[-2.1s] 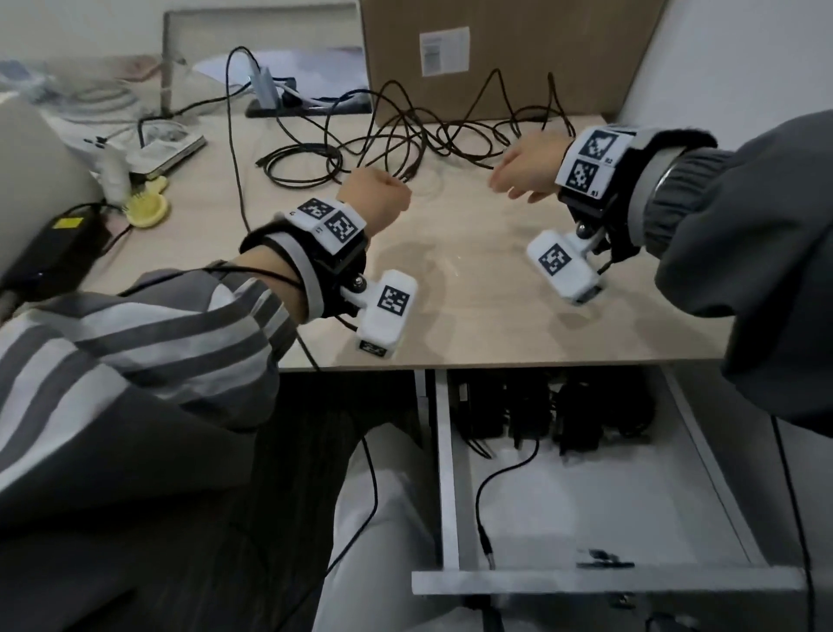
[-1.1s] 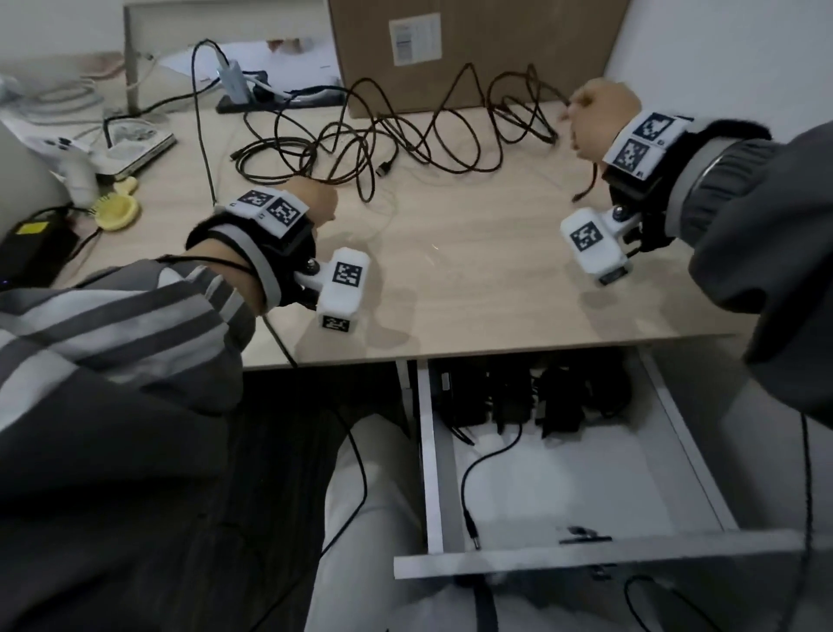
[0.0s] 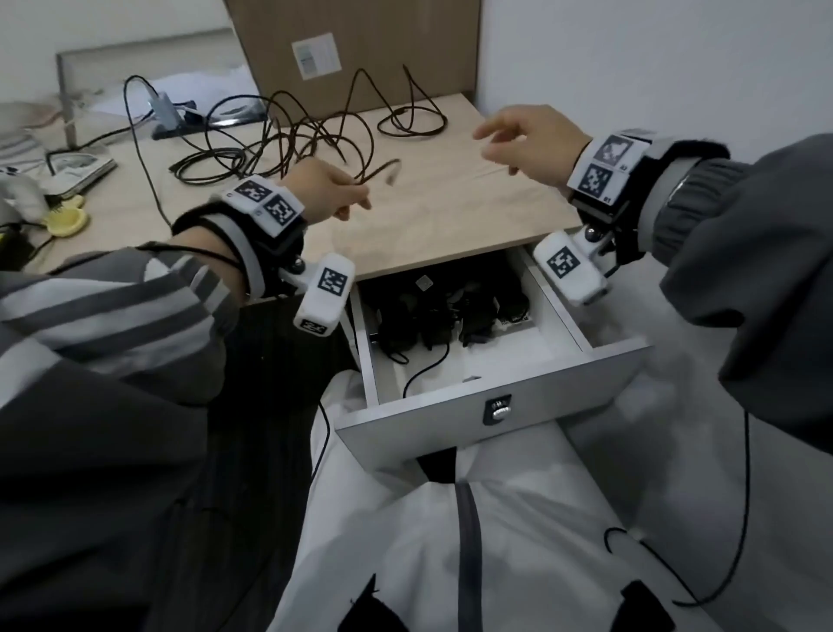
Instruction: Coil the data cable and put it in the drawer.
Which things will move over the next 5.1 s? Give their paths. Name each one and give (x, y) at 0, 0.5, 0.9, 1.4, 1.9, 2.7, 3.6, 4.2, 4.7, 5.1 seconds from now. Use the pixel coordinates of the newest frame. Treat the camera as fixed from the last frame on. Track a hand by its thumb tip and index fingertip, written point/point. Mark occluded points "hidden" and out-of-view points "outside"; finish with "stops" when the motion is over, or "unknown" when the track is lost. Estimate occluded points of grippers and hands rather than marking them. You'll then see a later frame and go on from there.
black data cable: (349, 163) (412, 138) (418, 132) (423, 161) (414, 174) (380, 168) (325, 143) (335, 159) (375, 182) (392, 204)
left hand: (367, 183)/(368, 204) (408, 150)/(409, 168) (420, 156)/(413, 154) (415, 143)/(416, 161) (423, 143)/(407, 127) (393, 156)/(396, 178) (335, 150)/(343, 163) (339, 151)/(345, 164) (367, 199)/(373, 197) (375, 201)/(384, 203)
right hand: (485, 145)/(476, 137) (457, 158)/(453, 171) (471, 140)/(464, 150) (446, 190)/(459, 171) (402, 127)/(415, 163) (418, 156)/(410, 181) (382, 137)/(375, 147) (373, 172)/(364, 177) (388, 197)/(382, 200) (391, 183)/(398, 197)

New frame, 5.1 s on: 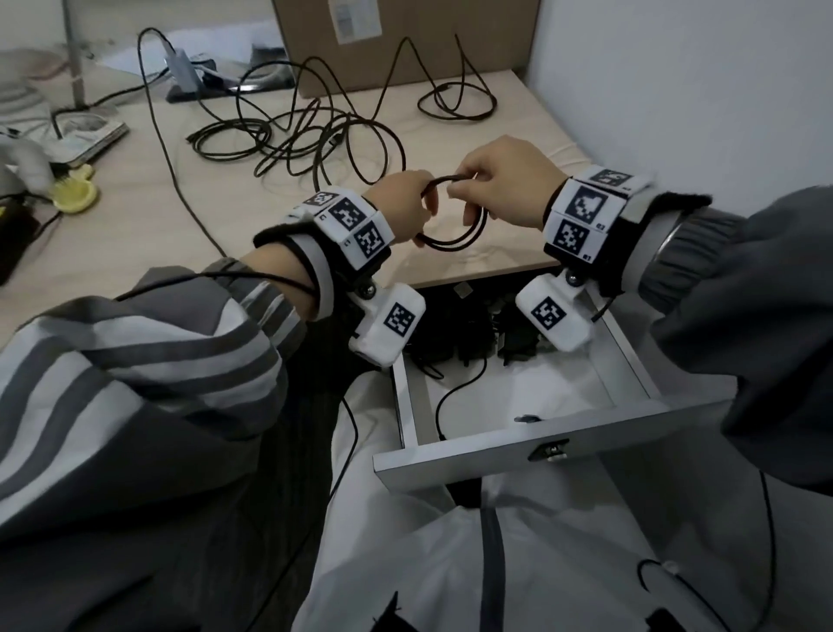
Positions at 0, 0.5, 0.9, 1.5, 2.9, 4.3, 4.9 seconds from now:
black data cable: (449, 211) (444, 175) (438, 186) (444, 148) (513, 118) (512, 141) (496, 224)
left hand: (425, 202)/(434, 205) (426, 159)/(434, 193) (442, 155)/(443, 181) (462, 129)/(445, 129) (485, 99)/(502, 108) (481, 131)/(493, 147) (499, 197)/(481, 175)
right hand: (448, 185)/(454, 201) (473, 170)/(470, 184) (450, 187)/(447, 178) (464, 115)/(464, 138) (534, 136)/(528, 139) (518, 156)/(507, 175) (496, 182)/(496, 216)

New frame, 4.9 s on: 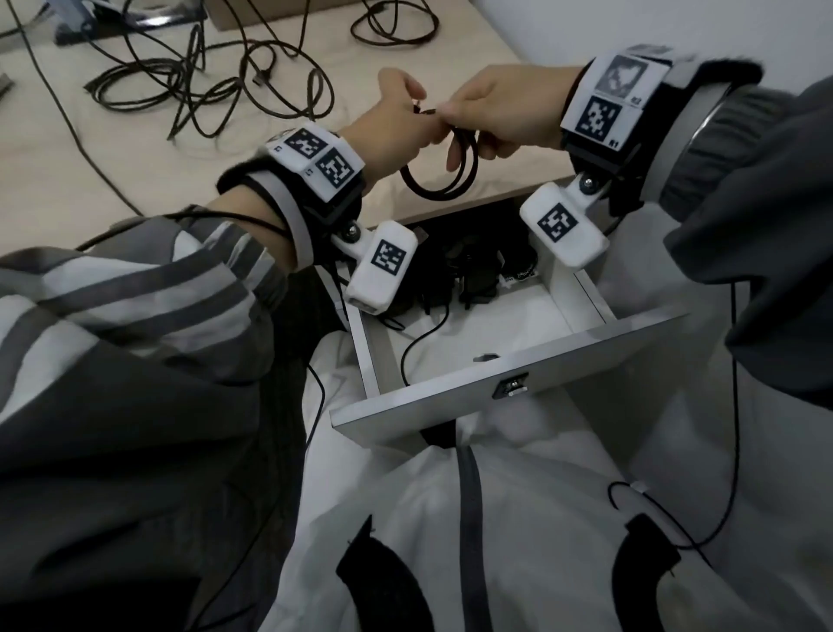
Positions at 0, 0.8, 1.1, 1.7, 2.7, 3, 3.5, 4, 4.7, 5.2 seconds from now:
black data cable: (440, 156) (435, 154) (418, 117) (416, 136) (409, 60) (405, 73) (400, 114) (394, 85) (394, 107) (381, 80)
left hand: (440, 124)/(418, 100) (421, 140)/(420, 91) (417, 107)/(411, 118) (405, 94)/(409, 117) (382, 36)/(402, 34) (366, 11)/(395, 56) (386, 31)/(400, 82) (353, 17)/(396, 68) (380, 30)/(393, 77) (344, 2)/(370, 43)
right hand: (432, 105)/(438, 146) (420, 106)/(437, 133) (427, 67)/(436, 92) (417, 81)/(408, 106) (446, 61)/(433, 84) (431, 83)/(427, 90) (411, 79)/(414, 101) (418, 57)/(418, 80) (402, 61)/(400, 82) (399, 47)/(400, 61)

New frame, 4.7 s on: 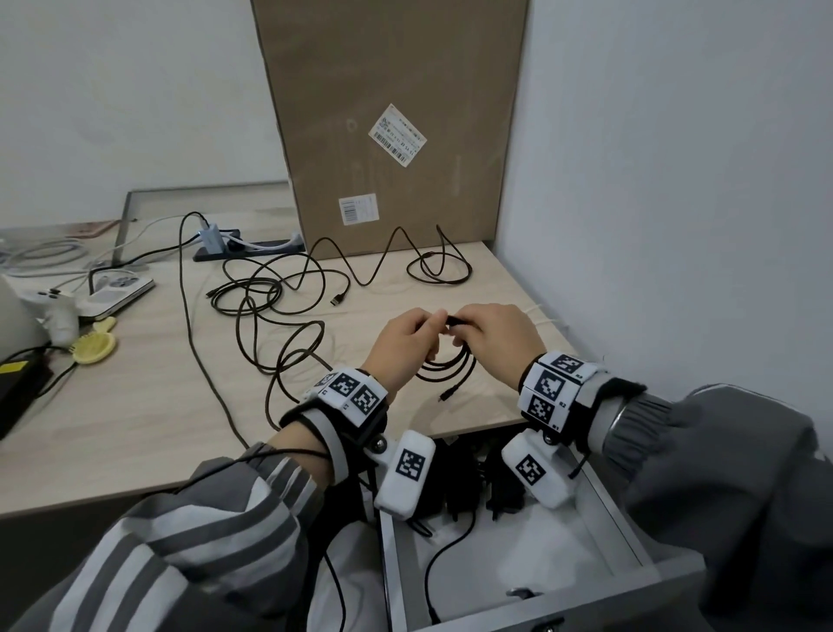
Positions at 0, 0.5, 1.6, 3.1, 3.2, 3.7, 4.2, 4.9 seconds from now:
black data cable: (444, 352) (436, 335) (428, 355) (412, 309) (413, 311) (403, 318) (402, 324) (418, 300)
left hand: (439, 308)/(445, 333) (417, 291)/(432, 315) (422, 301)/(424, 334) (398, 296)/(402, 306) (400, 299)/(403, 306) (403, 276)/(394, 309) (408, 283)/(397, 314) (418, 331)/(414, 352)
right hand: (453, 324)/(449, 334) (451, 316)/(450, 323) (439, 331)/(433, 331) (433, 313)/(426, 321) (431, 317)/(424, 325) (408, 327)/(409, 302) (416, 311)/(428, 265) (447, 279)/(430, 265)

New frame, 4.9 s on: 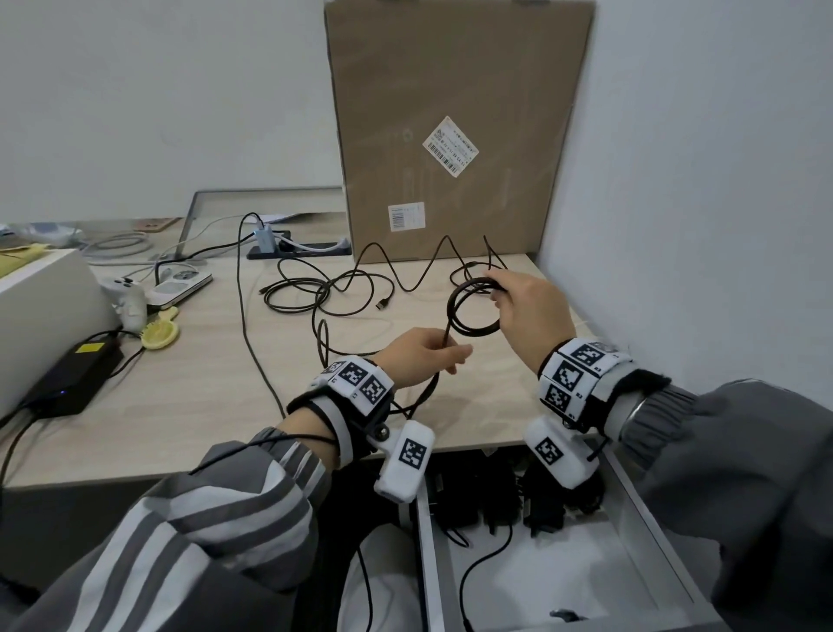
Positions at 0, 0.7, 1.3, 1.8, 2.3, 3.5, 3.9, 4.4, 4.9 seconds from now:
black data cable: (471, 309) (473, 307) (452, 295) (490, 294) (507, 303) (436, 323) (442, 335) (438, 323) (459, 284)
left hand: (470, 340)/(463, 361) (362, 333)/(380, 324) (423, 347)/(414, 349) (345, 294)/(341, 303) (388, 335)/(383, 331) (428, 289)/(433, 315) (449, 303)/(441, 326) (438, 287)/(437, 310) (430, 302)/(433, 325)
right hand: (502, 290)/(485, 275) (511, 295)/(495, 295) (480, 287)/(469, 278) (520, 298)/(511, 295) (537, 307)/(530, 301) (451, 318)/(445, 307) (456, 319)/(456, 324) (451, 311)/(443, 306) (469, 289)/(467, 288)

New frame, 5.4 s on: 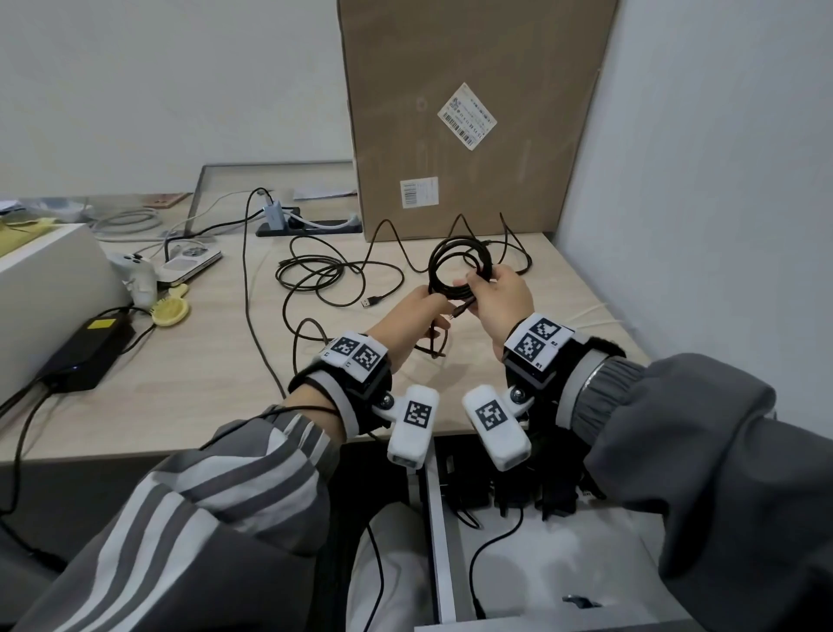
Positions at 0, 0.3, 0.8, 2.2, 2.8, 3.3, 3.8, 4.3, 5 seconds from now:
black data cable: (458, 271) (460, 271) (451, 267) (448, 294) (511, 344) (542, 337) (537, 342) (540, 340) (548, 339)
left hand: (454, 307)/(456, 300) (448, 298)/(446, 307) (439, 270)/(441, 274) (419, 270)/(435, 288) (487, 313)/(497, 339) (527, 327)/(523, 340) (511, 331)/(519, 351) (512, 323)/(522, 343) (532, 330)/(537, 350)
right hand: (465, 270)/(462, 276) (469, 273)/(466, 277) (452, 280)/(438, 283) (447, 301)/(451, 300) (504, 361)/(516, 346) (542, 347)/(551, 353) (528, 352)/(511, 363) (555, 341)/(534, 372) (547, 373)/(532, 368)

